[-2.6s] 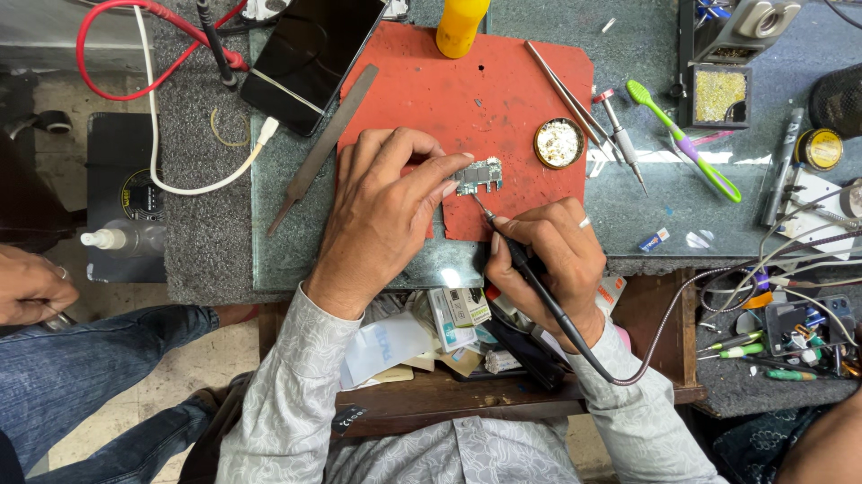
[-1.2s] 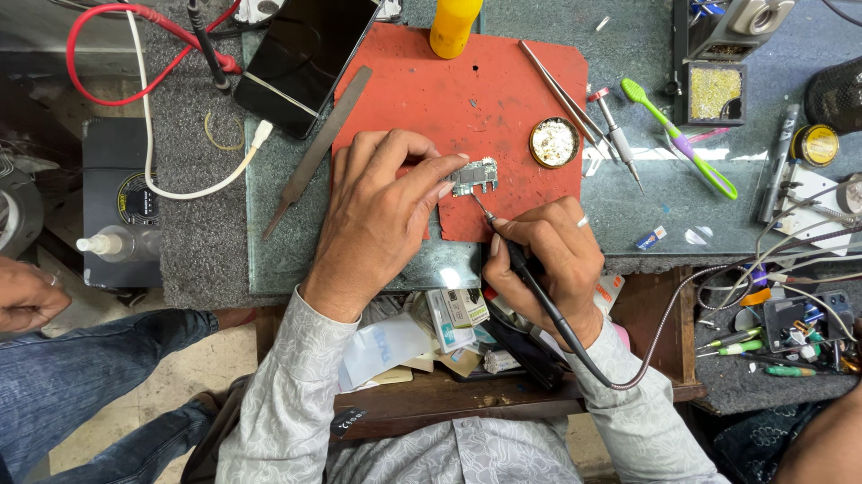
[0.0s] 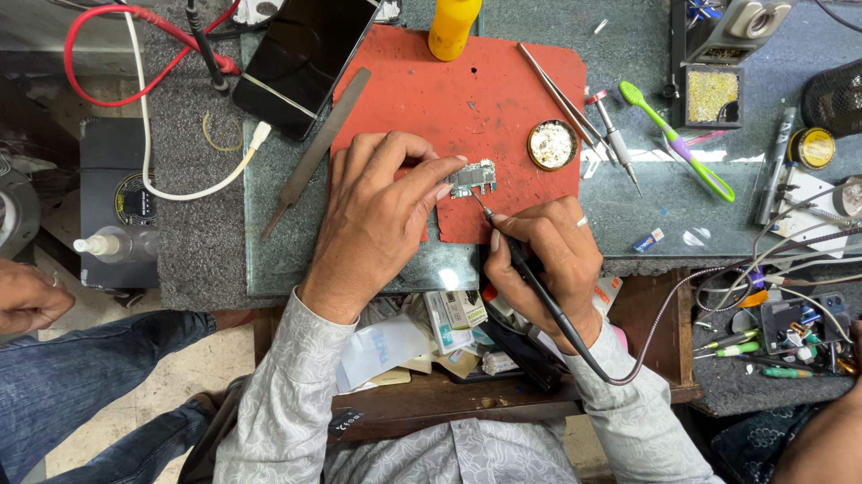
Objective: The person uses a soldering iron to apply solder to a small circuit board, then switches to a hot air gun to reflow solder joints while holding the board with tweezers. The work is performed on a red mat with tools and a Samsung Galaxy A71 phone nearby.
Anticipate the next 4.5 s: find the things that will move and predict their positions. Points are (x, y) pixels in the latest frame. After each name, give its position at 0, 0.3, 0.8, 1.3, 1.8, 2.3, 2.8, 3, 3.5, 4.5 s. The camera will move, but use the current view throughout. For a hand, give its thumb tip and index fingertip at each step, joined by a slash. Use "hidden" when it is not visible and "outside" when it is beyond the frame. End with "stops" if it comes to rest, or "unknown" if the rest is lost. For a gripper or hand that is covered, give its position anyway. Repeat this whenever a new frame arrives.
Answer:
black soldering iron: (537, 285) (538, 286) (540, 284) (538, 286) (539, 287) (537, 285) (570, 269) (563, 275) stops
left hand: (444, 191)/(457, 164) (445, 192)/(458, 164) (449, 195)/(457, 165) (450, 195)/(459, 165) (451, 194)/(457, 165) (450, 195)/(458, 166) (439, 188)/(451, 161) (428, 187)/(449, 159) stops
right hand: (499, 237)/(503, 229) (498, 238)/(503, 228) (501, 233)/(508, 224) (501, 233)/(507, 227) (500, 232)/(508, 230) (501, 234)/(506, 226) (528, 218)/(534, 204) (514, 225)/(523, 211) (508, 224)/(517, 210) (506, 226)/(513, 212)

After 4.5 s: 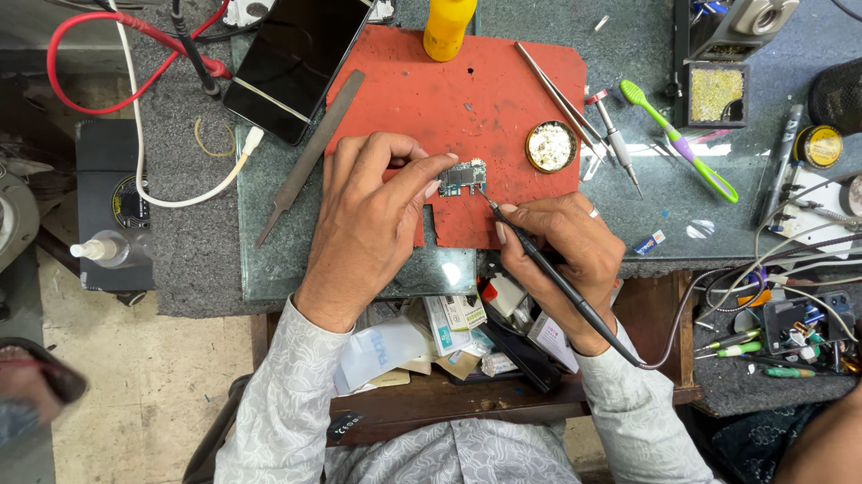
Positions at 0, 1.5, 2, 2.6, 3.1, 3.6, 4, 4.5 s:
black soldering iron: (556, 278) (555, 281) (553, 281) (553, 283) (553, 284) (553, 282) (560, 276) (842, 157)
left hand: (421, 194)/(448, 161) (423, 195)/(446, 164) (425, 192)/(446, 163) (424, 193)/(447, 165) (424, 193)/(446, 165) (426, 192)/(447, 162) (425, 191)/(447, 161) (455, 205)/(457, 161)
right hand: (504, 231)/(510, 217) (502, 234)/(507, 218) (501, 235)/(505, 220) (503, 237)/(506, 223) (503, 237)/(505, 223) (503, 235)/(506, 222) (516, 224)/(531, 216) (835, 84)/(828, 105)

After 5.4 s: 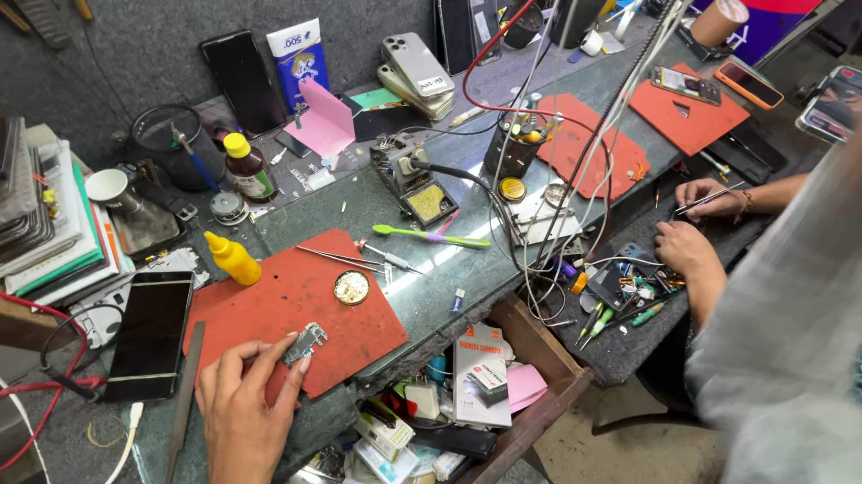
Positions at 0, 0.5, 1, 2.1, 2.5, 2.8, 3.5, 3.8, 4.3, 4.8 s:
small circuit board: (304, 344) (315, 332) (333, 320) (333, 320) (334, 371) (290, 399) (290, 399) (316, 377) (328, 370) (339, 367)
black hot air gun: hidden hidden hidden (224, 473) (220, 366) (236, 327) (400, 339) (398, 342) (391, 361) (404, 354)
left hand: (303, 366)/(289, 335) (310, 354)/(293, 318) (297, 359)/(266, 320) (279, 465)/(234, 454) (244, 382)/(241, 340) (250, 338)/(260, 307) (325, 394)/(287, 340) (330, 400)/(309, 380) (331, 410)/(305, 384) (300, 368)/(291, 351)
right hand: (640, 219)/(642, 209) (667, 253)/(670, 256) (676, 266)/(678, 273) outside (347, 392)/(319, 361) (340, 391)/(319, 341) (401, 322)/(415, 331) (394, 331)/(417, 342) (388, 364)/(410, 363) (408, 342)/(426, 354)

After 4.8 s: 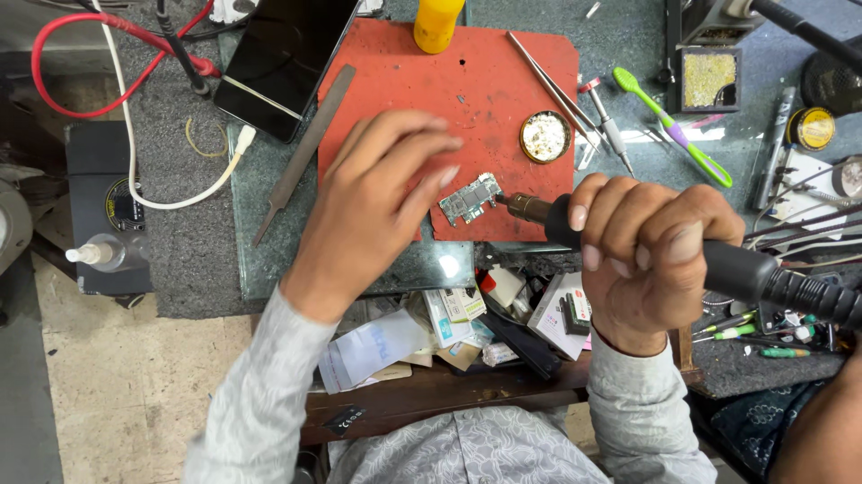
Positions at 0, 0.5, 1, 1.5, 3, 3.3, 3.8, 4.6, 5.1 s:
black hot air gun: (638, 242) (672, 249) (673, 255) (557, 316) (615, 253) (597, 227) (584, 220) (588, 237) (583, 235)
metal tweezers: (552, 86) (583, 108) (398, 193) (292, 287) (377, 204) (378, 208) (385, 210) stops
left hand: (454, 176)/(454, 147) (530, 70)/(543, 55) (408, 168)/(387, 163) (326, 271)/(321, 257) (428, 209)/(422, 197) (426, 216)/(420, 206) (433, 221)/(426, 213) stops
right hand: (688, 237)/(656, 257) (725, 237)/(675, 272) (714, 245)/(673, 277) (571, 318)/(555, 335) (660, 240)/(635, 271) (626, 204)/(629, 238) (604, 195)/(614, 234) (609, 212)/(606, 248) (605, 214)/(605, 249)

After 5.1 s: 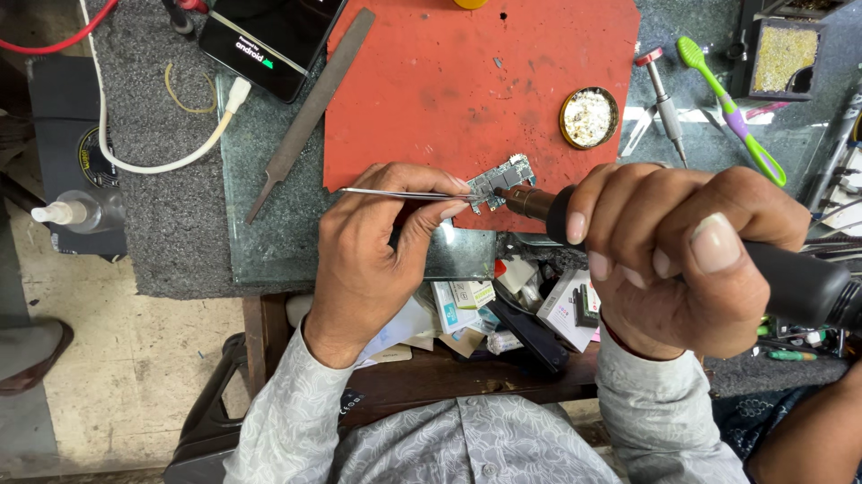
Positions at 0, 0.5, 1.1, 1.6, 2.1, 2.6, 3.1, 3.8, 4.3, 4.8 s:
black hot air gun: (667, 246) (664, 248) (661, 253) (671, 249) (690, 239) (672, 249) (666, 249) (653, 248) stops
right hand: (713, 228)/(688, 264) (705, 234)/(681, 267) (695, 234)/(677, 271) (712, 229)/(687, 264) (741, 214)/(704, 252) (721, 226)/(687, 264) (714, 234)/(683, 265) (701, 226)/(669, 257) (708, 223)/(675, 253) (700, 225)/(668, 257)

